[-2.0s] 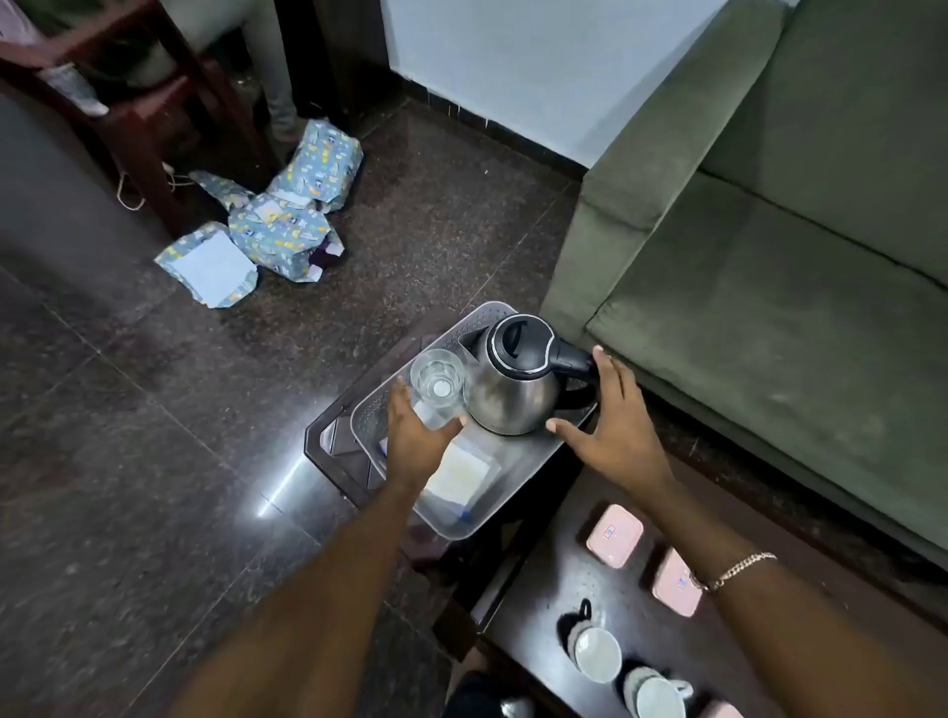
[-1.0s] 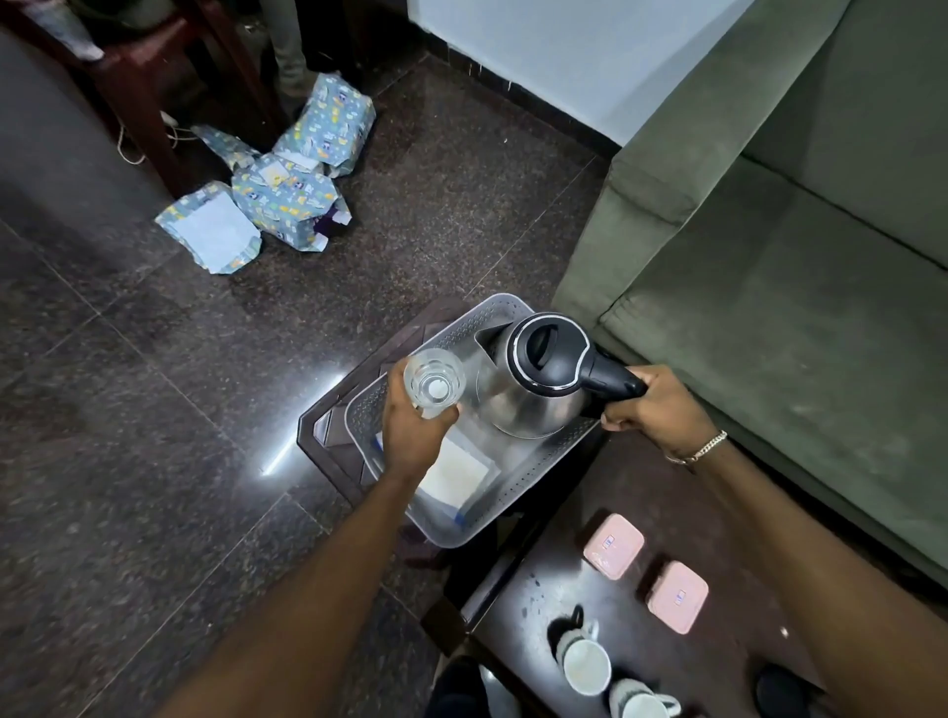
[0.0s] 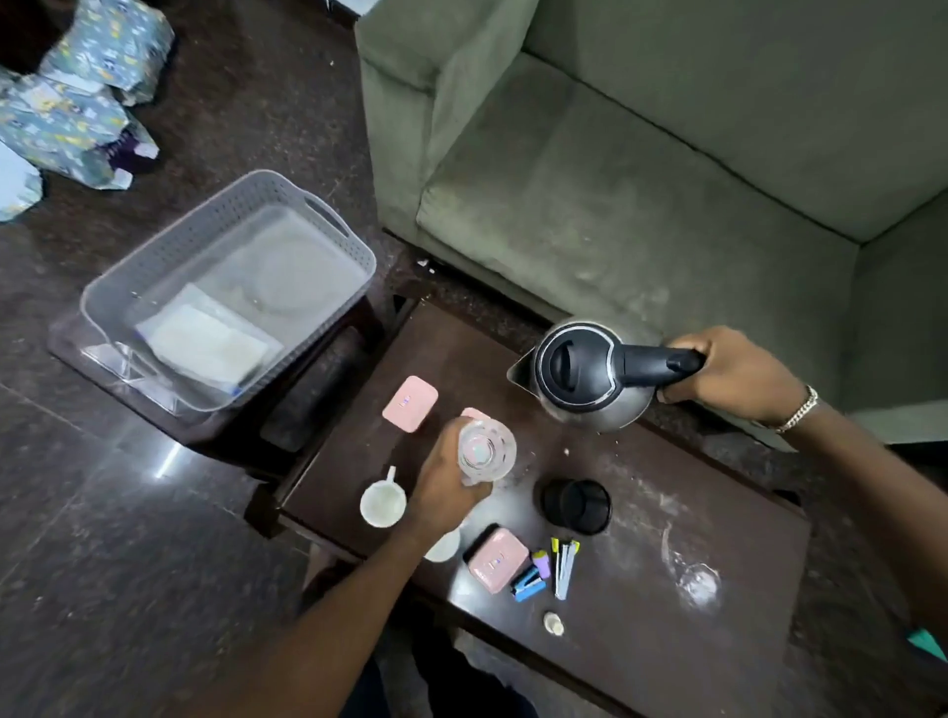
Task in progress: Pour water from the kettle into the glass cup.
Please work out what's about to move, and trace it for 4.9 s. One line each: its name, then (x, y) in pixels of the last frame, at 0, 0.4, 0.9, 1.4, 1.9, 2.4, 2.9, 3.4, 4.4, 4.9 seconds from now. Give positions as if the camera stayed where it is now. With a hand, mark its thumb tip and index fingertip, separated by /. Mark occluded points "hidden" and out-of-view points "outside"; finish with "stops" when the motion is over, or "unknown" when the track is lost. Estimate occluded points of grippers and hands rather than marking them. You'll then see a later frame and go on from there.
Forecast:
steel kettle with black handle: (590, 376) (624, 433) (618, 434) (616, 438) (620, 439) (619, 440) (618, 443) (608, 447) (627, 434) (594, 384)
clear drinking glass: (486, 450) (529, 474) stops
left hand: (485, 485)/(479, 428) (525, 506)/(518, 452) (526, 502)/(523, 452) (527, 499)/(522, 448) (527, 499)/(521, 448) (527, 498)/(521, 450) (526, 499)/(523, 451) (527, 499)/(523, 451) (541, 515)/(500, 440) (541, 452)/(506, 390)
right hand: (669, 400)/(676, 382) (690, 444)/(700, 433) (655, 440)/(657, 436) (646, 448)/(644, 440) (648, 451)/(645, 441) (637, 452)/(637, 444) (636, 453)/(636, 445) (651, 447)/(649, 444) (689, 442)/(702, 432) (664, 388)/(674, 380)

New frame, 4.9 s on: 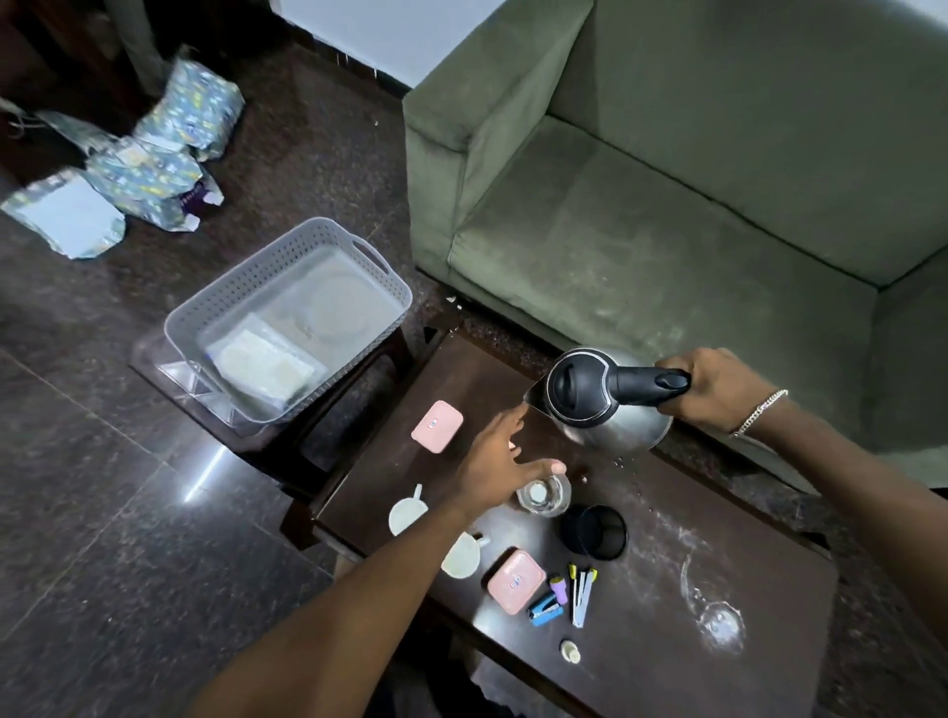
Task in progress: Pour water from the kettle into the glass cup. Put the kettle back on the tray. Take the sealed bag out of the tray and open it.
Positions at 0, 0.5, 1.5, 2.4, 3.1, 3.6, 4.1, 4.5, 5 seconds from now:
steel kettle with black handle: (601, 401) (478, 322) (318, 266) (323, 278) stops
clear zip bag with blue seal: (264, 366) (264, 366) (264, 366) (263, 355) (258, 314) (364, 342) (482, 358) (572, 415) (629, 437)
white tissue paper: (264, 367) (264, 367) (264, 367) (266, 358) (265, 308) (379, 335) (487, 354) (509, 368) (538, 386)
left hand: (554, 467)/(523, 409) (456, 369)/(422, 309) (298, 290)/(269, 236) (258, 363)/(230, 310) (250, 288)/(251, 314) (330, 339)/(331, 345) (436, 343)/(456, 334) (531, 417)/(610, 374) (549, 442)/(622, 390)
right hand: (666, 406)/(675, 399) (539, 324)/(548, 315) (359, 275)/(363, 272) (347, 312)/(378, 293) (269, 338)/(268, 339) (397, 327)/(442, 295) (523, 381)/(508, 377) (583, 401)/(562, 409) (583, 404)/(565, 414)

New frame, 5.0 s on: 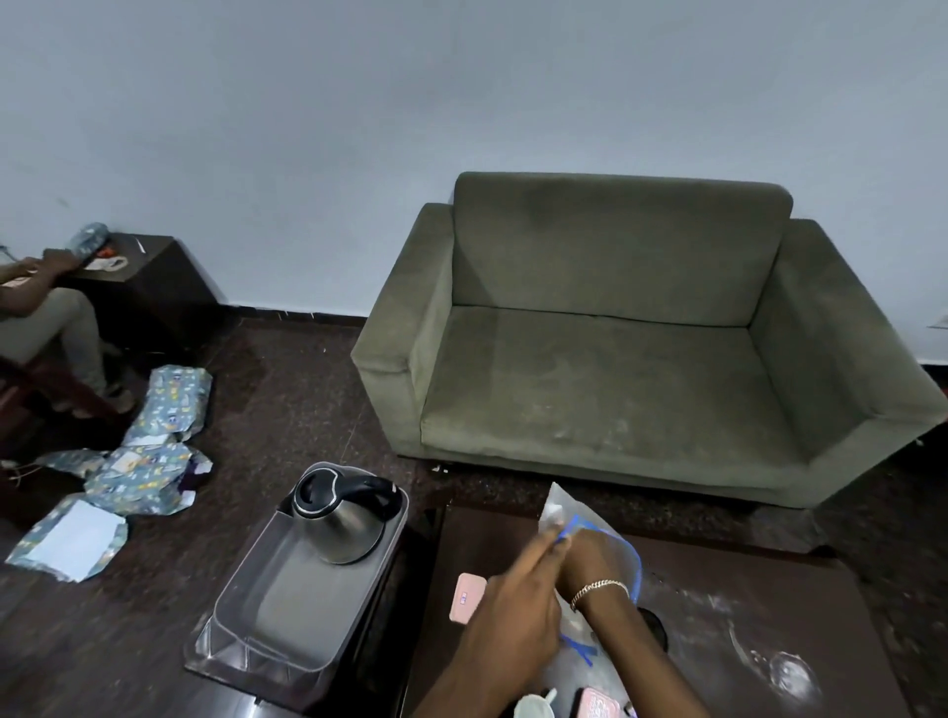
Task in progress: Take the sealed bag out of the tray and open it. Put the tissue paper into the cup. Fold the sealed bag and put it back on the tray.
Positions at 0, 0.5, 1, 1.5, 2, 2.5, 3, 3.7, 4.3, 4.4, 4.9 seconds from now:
clear zip bag with blue seal: (590, 560) (539, 577) (542, 591) (558, 612) (554, 620) (582, 589) (602, 539) (667, 525) (653, 518) (656, 526) (666, 548)
white tissue paper: (521, 552) (542, 559) (647, 574) (672, 624) (646, 635) stops
left hand: (542, 588)/(570, 530) (514, 576)/(528, 525) (504, 592)/(515, 543) (525, 609)/(528, 567) (529, 625)/(522, 589) (551, 583)/(543, 557) (569, 542)/(506, 452) (611, 515)/(606, 455) (590, 507)/(590, 467) (586, 511)/(584, 463) (585, 473)/(574, 489)
right hand: (556, 545)/(550, 556) (554, 562)/(546, 514) (689, 581)/(690, 578) (713, 638)/(705, 624) (683, 640)/(669, 631) (587, 654)/(595, 602) (640, 529)/(660, 543) (752, 482)/(793, 429) (693, 525)/(694, 482) (702, 525)/(701, 484) (728, 496)/(748, 528)

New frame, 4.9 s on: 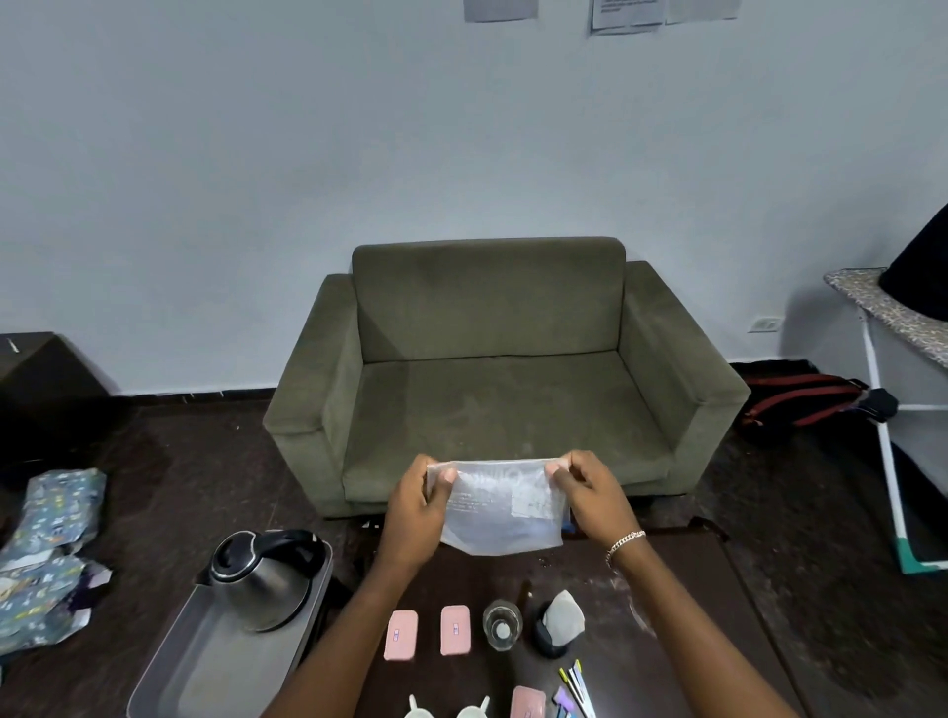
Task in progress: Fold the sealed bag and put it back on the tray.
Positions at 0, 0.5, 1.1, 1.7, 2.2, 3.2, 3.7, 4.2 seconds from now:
clear zip bag with blue seal: (501, 506) (501, 500) (449, 532) (291, 625) (219, 677) (239, 689) (243, 690) (213, 687)
left hand: (451, 470)/(443, 483) (478, 510)/(487, 486) (420, 556)/(426, 506) (229, 663)/(239, 627) (160, 683)/(182, 656) (219, 711)/(234, 658) (222, 713)/(233, 659) (285, 660)/(284, 614)
right hand: (552, 467)/(567, 487) (537, 467)/(548, 433) (483, 544)/(468, 509) (330, 631)/(315, 598) (251, 680)/(250, 672) (253, 678)/(253, 668) (268, 687)/(267, 682) (307, 647)/(308, 621)

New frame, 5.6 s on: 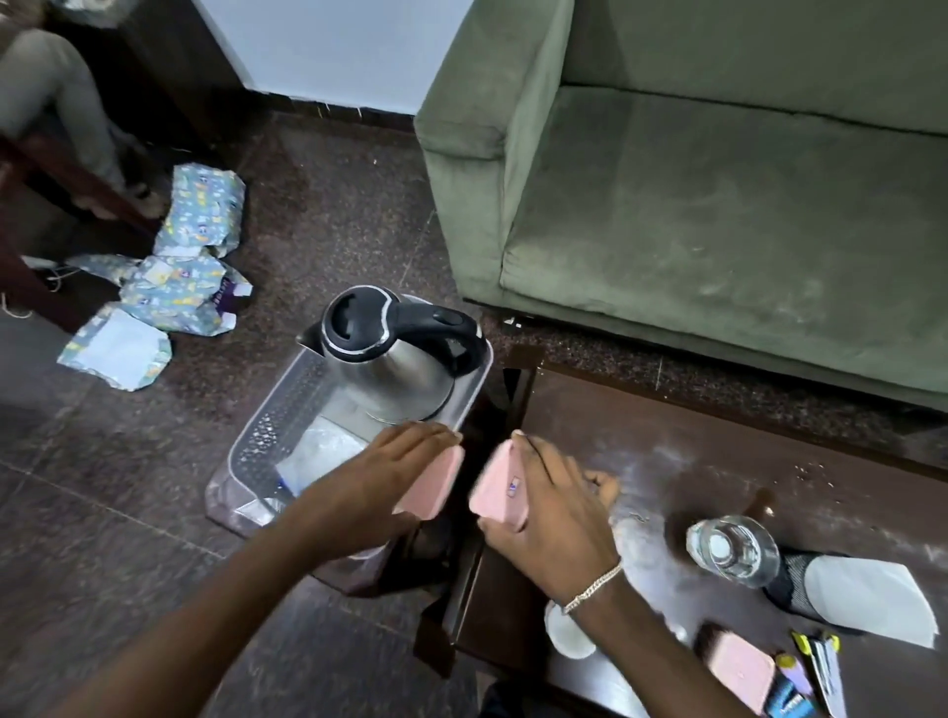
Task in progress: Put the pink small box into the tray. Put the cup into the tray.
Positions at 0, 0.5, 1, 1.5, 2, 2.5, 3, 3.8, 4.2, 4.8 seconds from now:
small pink box: (430, 483) (276, 449) (296, 452) (288, 449) stops
small pink box: (502, 484) (349, 488) (351, 488) (366, 487) stops
small white mug: (569, 629) (569, 629) (569, 629) (569, 629) (569, 629) (577, 627) (495, 548) (306, 403) (316, 385) (319, 397)
small white mug: (643, 648) (643, 648) (643, 648) (643, 648) (643, 648) (640, 653) (579, 574) (402, 435) stops
left hand: (415, 516)/(454, 432) (270, 481)/(299, 409) (271, 484)/(320, 414) (339, 503)/(359, 421) (565, 659)/(564, 567) (572, 653)/(589, 605) (480, 579)/(507, 518) (296, 428)/(313, 383) (310, 406)/(329, 362) (297, 435)/(318, 395)
right hand: (481, 526)/(514, 438) (333, 524)/(375, 455) (333, 529)/(372, 454) (392, 511)/(432, 448) (620, 671)/(637, 616) (635, 679)/(625, 616) (570, 608)/(562, 543) (403, 465)/(390, 416) (403, 459)/(392, 413) (404, 471)/(394, 422)

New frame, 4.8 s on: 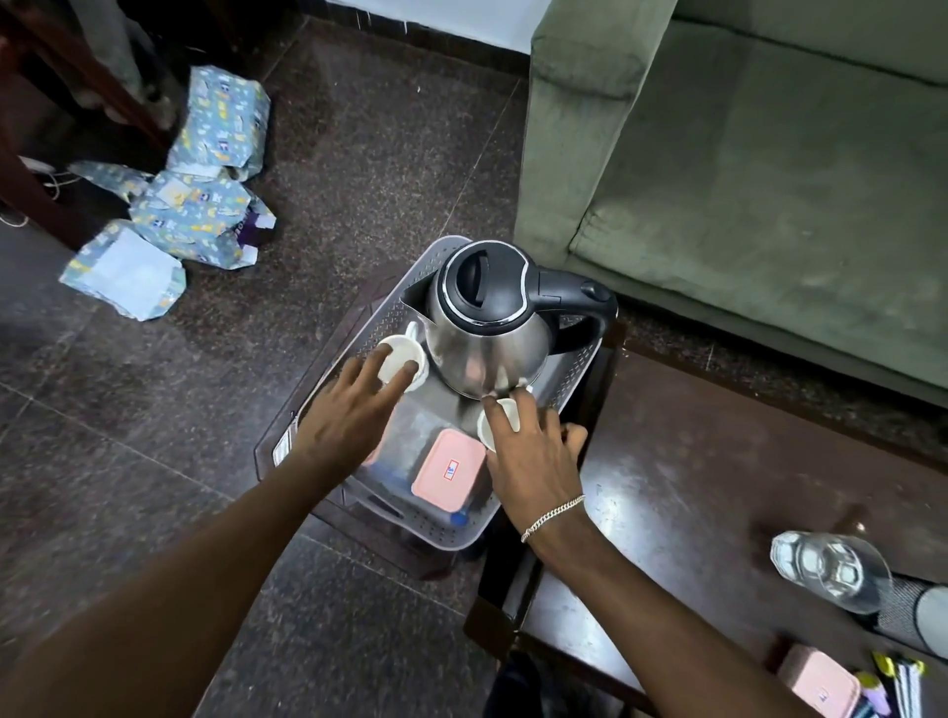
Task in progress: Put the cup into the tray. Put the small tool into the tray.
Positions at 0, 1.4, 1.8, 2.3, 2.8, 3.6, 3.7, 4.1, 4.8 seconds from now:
small pink box: (821, 684) (835, 706) (823, 703) (746, 657) (448, 482) (425, 469) (426, 468) (417, 458) (435, 476)
bunch of yellow-tipped pens: (902, 684) (901, 686) (878, 674) (867, 690) (587, 504) (458, 466) (456, 467) (469, 462) (469, 491)
left hand: (375, 405)/(404, 363) outside/(878, 664) (806, 716)/(853, 659) (734, 687)/(781, 605) (439, 544)/(476, 437) (412, 507)/(450, 426) (409, 508)/(451, 426) (404, 501)/(436, 412) (438, 511)/(464, 413)
right hand: (502, 459)/(494, 404) outside/(935, 682) (898, 707)/(905, 679) outside/(890, 683) (586, 549)/(590, 486) (444, 487)/(466, 451) (445, 486)/(467, 451) (462, 477)/(474, 449) (519, 521)/(546, 488)

